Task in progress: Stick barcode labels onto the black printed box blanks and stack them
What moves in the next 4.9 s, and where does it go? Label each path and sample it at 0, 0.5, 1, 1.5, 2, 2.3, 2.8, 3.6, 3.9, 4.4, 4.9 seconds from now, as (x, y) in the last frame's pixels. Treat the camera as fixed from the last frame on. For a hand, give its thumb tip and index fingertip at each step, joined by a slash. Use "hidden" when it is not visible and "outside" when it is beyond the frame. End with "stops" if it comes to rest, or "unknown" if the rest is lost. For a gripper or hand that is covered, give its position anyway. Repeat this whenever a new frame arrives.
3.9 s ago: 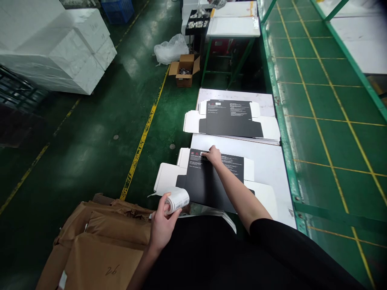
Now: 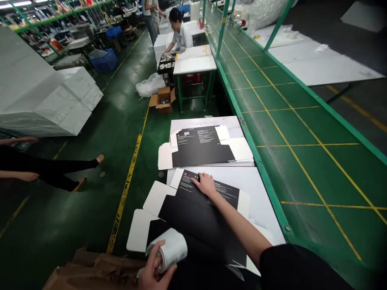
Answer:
roll of white barcode labels: (171, 250) (142, 266) (138, 276) (150, 282) outside outside outside outside (142, 284) (150, 256) (138, 268)
black printed box blank: (203, 217) (196, 231) (194, 239) stops
small white barcode label: hidden hidden hidden hidden hidden hidden hidden hidden hidden (152, 271) (180, 201)
left hand: (171, 261)/(162, 242) (138, 281)/(135, 250) (135, 282)/(140, 256) outside/(143, 244) outside/(143, 272) outside/(142, 273) outside/(144, 273) outside/(147, 267) outside/(148, 263) (149, 269)/(147, 247) (137, 281)/(135, 259)
right hand: (193, 177)/(197, 173) (181, 216)/(179, 196) outside/(149, 238) (152, 287)/(159, 248) outside/(149, 268) outside outside outside outside (157, 271)/(159, 272) (179, 201)/(185, 202)

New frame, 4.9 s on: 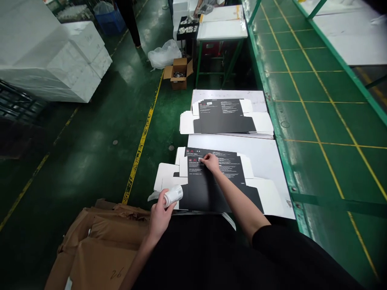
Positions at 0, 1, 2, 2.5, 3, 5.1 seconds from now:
roll of white barcode labels: (173, 196) (174, 195) (170, 204) (172, 202) (176, 202) (200, 183)
black printed box blank: (216, 183) (216, 183) (218, 180) (218, 179) (218, 183) (227, 115)
small white barcode label: (201, 160) (201, 159) hidden hidden hidden (215, 98)
left hand: (174, 202)/(169, 191) (174, 202)/(170, 191) (169, 209)/(163, 199) (172, 209)/(167, 198) (176, 210)/(171, 197) (207, 185)/(190, 182)
right hand: (200, 160)/(205, 161) (200, 159)/(205, 158) (194, 151)/(197, 144) (196, 151)/(199, 145) (204, 146)/(206, 141) (209, 133)/(213, 124)

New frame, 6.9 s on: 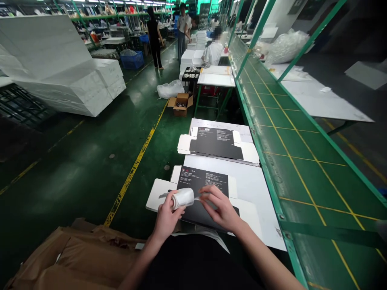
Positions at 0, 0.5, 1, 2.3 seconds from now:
roll of white barcode labels: (183, 198) (169, 212) stops
small white barcode label: (197, 198) (194, 172) stops
left hand: (184, 206)/(178, 193) (171, 215)/(163, 208) stops
right hand: (204, 199)/(200, 199) (194, 173)/(194, 172) stops

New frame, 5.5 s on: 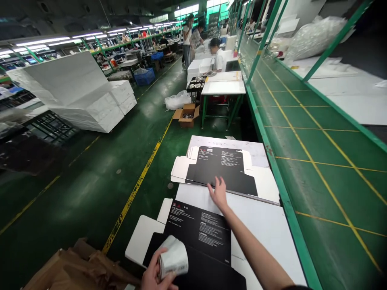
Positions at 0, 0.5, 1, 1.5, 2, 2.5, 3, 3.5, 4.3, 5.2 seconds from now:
roll of white barcode labels: (174, 259) (143, 271) outside outside outside outside outside outside outside (130, 273)
left hand: (175, 262)/(164, 247) (138, 285)/(143, 250) outside/(130, 252) outside/(131, 261) outside outside outside/(142, 285) outside/(142, 276) outside/(146, 271) (126, 285)/(130, 262)
right hand: (209, 184)/(215, 178) outside/(154, 243) outside/(140, 288) outside outside outside outside outside outside (188, 217)/(192, 220)

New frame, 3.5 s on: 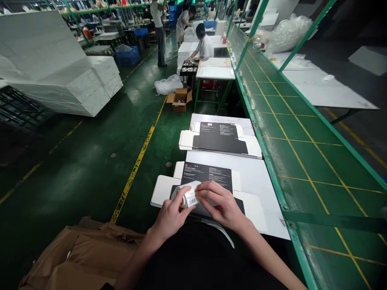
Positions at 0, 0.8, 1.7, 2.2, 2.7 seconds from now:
roll of white barcode labels: (190, 197) (189, 196) (168, 203) stops
left hand: (192, 206)/(191, 188) (192, 204)/(190, 187) (169, 208)/(165, 198) stops
right hand: (201, 198)/(196, 197) (200, 197)/(196, 196) (200, 172)/(203, 174) (196, 166)/(200, 166) (196, 166)/(200, 167)

